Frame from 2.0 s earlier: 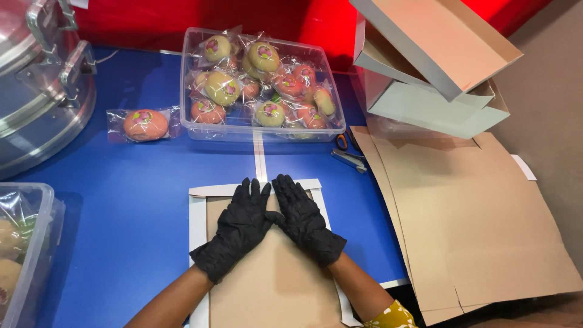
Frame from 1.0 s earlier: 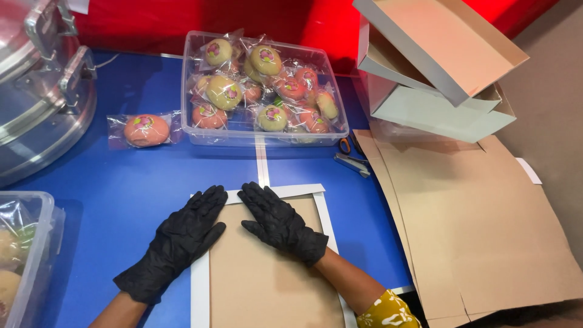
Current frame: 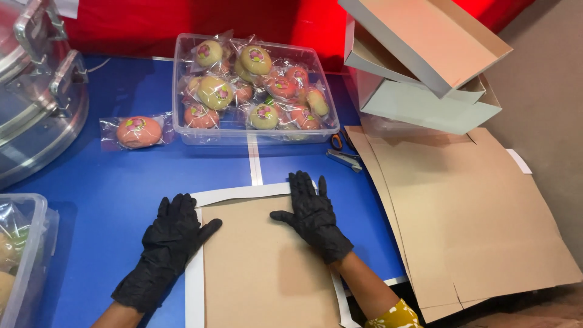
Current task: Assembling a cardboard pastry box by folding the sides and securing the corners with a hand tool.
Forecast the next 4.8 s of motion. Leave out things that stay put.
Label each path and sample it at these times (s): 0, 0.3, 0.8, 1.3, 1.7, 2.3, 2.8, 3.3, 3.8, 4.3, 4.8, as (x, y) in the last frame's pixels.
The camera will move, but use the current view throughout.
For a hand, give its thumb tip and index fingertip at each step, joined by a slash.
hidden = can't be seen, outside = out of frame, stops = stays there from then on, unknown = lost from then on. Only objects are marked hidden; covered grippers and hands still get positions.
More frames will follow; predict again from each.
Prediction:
cardboard pastry box with white outer sides: (264, 266) (262, 266) (262, 225) (260, 224) (260, 225) (258, 232) (264, 245) (257, 247) (259, 250) (253, 265) (307, 244)
left hand: (219, 223)/(193, 200) (206, 223)/(191, 200) (226, 185)/(200, 158) (233, 185)/(216, 157) (220, 173)/(200, 146) (201, 188)/(195, 153) (195, 192)/(198, 173) (180, 189)/(188, 176) (178, 194)/(187, 181) (197, 200)/(203, 203) (227, 183)/(223, 177)
right hand: (270, 215)/(288, 178) (284, 214)/(301, 180) (279, 179)/(298, 152) (279, 178)/(299, 151) (292, 173)/(302, 148) (306, 179)/(310, 155) (307, 179)/(306, 159) (305, 174)/(302, 163) (302, 168)/(307, 154) (263, 175)/(259, 166) (230, 182)/(231, 175)

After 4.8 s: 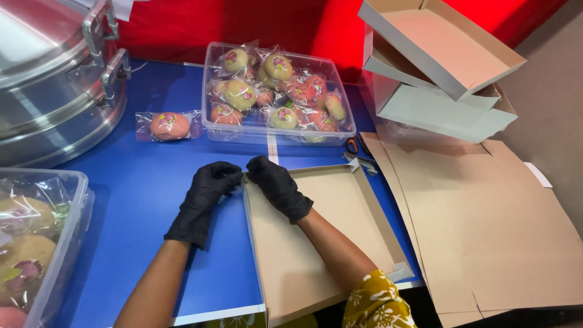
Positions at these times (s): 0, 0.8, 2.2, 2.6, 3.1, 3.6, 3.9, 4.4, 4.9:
cardboard pastry box with white outer sides: (319, 239) (307, 249) (302, 256) stops
small metal stapler: (363, 162) (363, 162) (352, 150) (271, 167) (260, 174) (258, 176) stops
left hand: (243, 175)/(240, 170) (244, 170)/(239, 174) (240, 174)/(233, 177) (239, 173)/(235, 176) (234, 174)/(234, 172) (235, 175)/(236, 174) (235, 175)/(236, 175) (234, 175)/(235, 175) (246, 181)/(238, 158)
right hand: (246, 174)/(248, 167) (246, 179)/(246, 167) (336, 159)/(341, 142) (259, 172)/(266, 159) (248, 183)/(249, 169) (246, 185)/(248, 177) (237, 185)/(245, 175) (234, 182)/(244, 173) (235, 181)/(242, 170)

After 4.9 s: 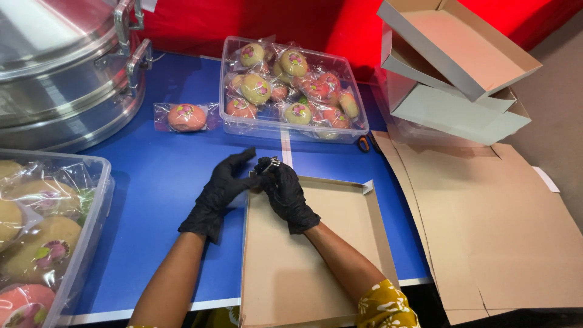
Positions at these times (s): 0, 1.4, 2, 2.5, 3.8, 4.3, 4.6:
cardboard pastry box with white outer sides: (314, 250) (313, 252) (312, 258) (278, 243) (276, 245) stops
small metal stapler: (270, 167) (265, 168) (260, 174) (358, 151) (338, 167) (378, 169) (365, 171)
left hand: (261, 174)/(254, 152) (261, 188)/(253, 169) (252, 190)/(250, 152) (217, 173)/(223, 167) (326, 170)/(319, 171) stops
right hand: (252, 174)/(258, 164) (256, 177)/(257, 166) (253, 184)/(258, 163) (342, 156)/(347, 150) (324, 172)/(330, 165) (374, 151)/(364, 154) (374, 158)/(356, 164)

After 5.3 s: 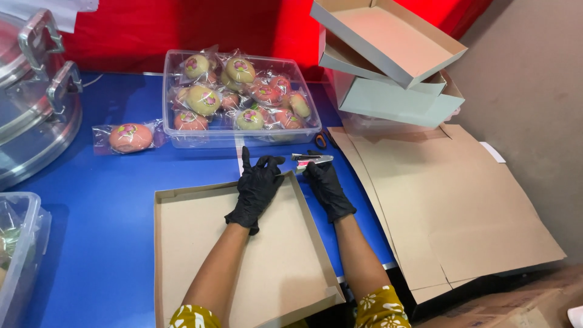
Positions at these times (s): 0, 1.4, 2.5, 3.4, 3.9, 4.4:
small metal stapler: (312, 161) (299, 165) (302, 163) (301, 164) (300, 163) (324, 157)
left hand: (282, 179)/(283, 162) (282, 177)/(279, 165) (297, 183)/(293, 158) (297, 184)/(287, 159) (294, 184)/(284, 168) (262, 165)/(268, 155)
right hand: (307, 163)/(310, 154) (288, 173)/(289, 169) (289, 171)/(289, 160) (286, 170)/(287, 166) (286, 169)/(289, 164) (322, 153)/(321, 148)

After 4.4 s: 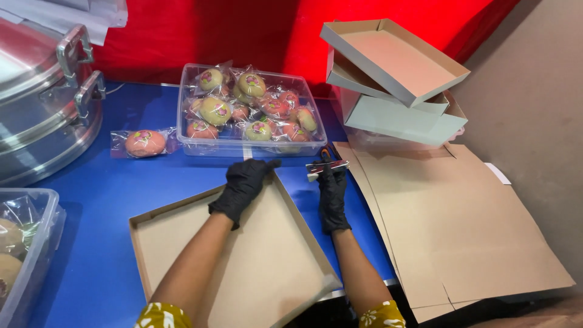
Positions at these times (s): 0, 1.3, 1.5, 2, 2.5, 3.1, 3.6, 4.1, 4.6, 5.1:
cardboard pastry box with white outer sides: (235, 257) (244, 269) (246, 277) (232, 270) (247, 266) (285, 272) (293, 256) (296, 257) (298, 256) (301, 257)
small metal stapler: (327, 169) (296, 182) (295, 183) (302, 180) (348, 164) (241, 178) (227, 186) (261, 182) (256, 172) (250, 173)
left hand: (266, 174)/(273, 164) (268, 187)/(279, 179) (277, 195)/(279, 187) (259, 180)/(259, 177) (213, 176)/(213, 175) (228, 190)/(226, 186) (222, 187)/(222, 187) (227, 190)/(225, 188) stops
right hand: (325, 164)/(324, 160) (286, 197)/(288, 187) (281, 198)/(287, 188) (283, 186)/(291, 187) (328, 162)/(330, 166) (234, 199)/(242, 182) (218, 194)/(230, 187) (259, 166)/(247, 171) (240, 172)/(244, 168) (238, 180)/(240, 171)

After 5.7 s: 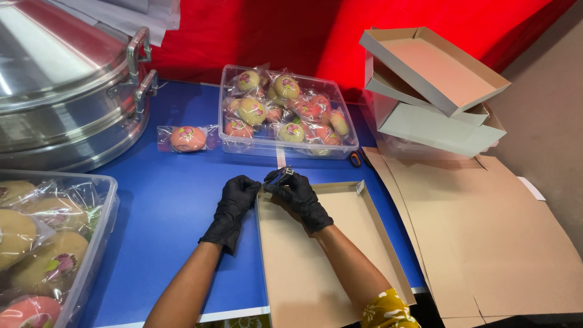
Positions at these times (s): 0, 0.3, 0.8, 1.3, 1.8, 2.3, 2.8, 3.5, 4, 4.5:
cardboard pastry box with white outer sides: (328, 258) (329, 258) (328, 257) (329, 258) (326, 259) (322, 261) (323, 259) (310, 262) (278, 264) (279, 261)
small metal stapler: (278, 179) (277, 174) (278, 172) (279, 174) (276, 173) (272, 176) (272, 176) (283, 173) (362, 175) (356, 185)
left hand: (258, 184)/(257, 186) (257, 183)/(254, 178) (255, 183)/(249, 165) (257, 183)/(253, 170) (270, 199)/(267, 178) (267, 198)/(260, 179) (265, 199)/(258, 181) (261, 197)/(264, 177) (231, 184)/(235, 166) (224, 174)/(227, 167)
right hand: (266, 188)/(270, 185) (263, 184)/(265, 179) (262, 183)/(264, 175) (262, 185)/(264, 176) (256, 186)/(258, 182) (255, 186)/(260, 184) (254, 188)/(261, 184) (270, 172)/(273, 171) (350, 181)/(346, 178) (339, 195)/(338, 187)

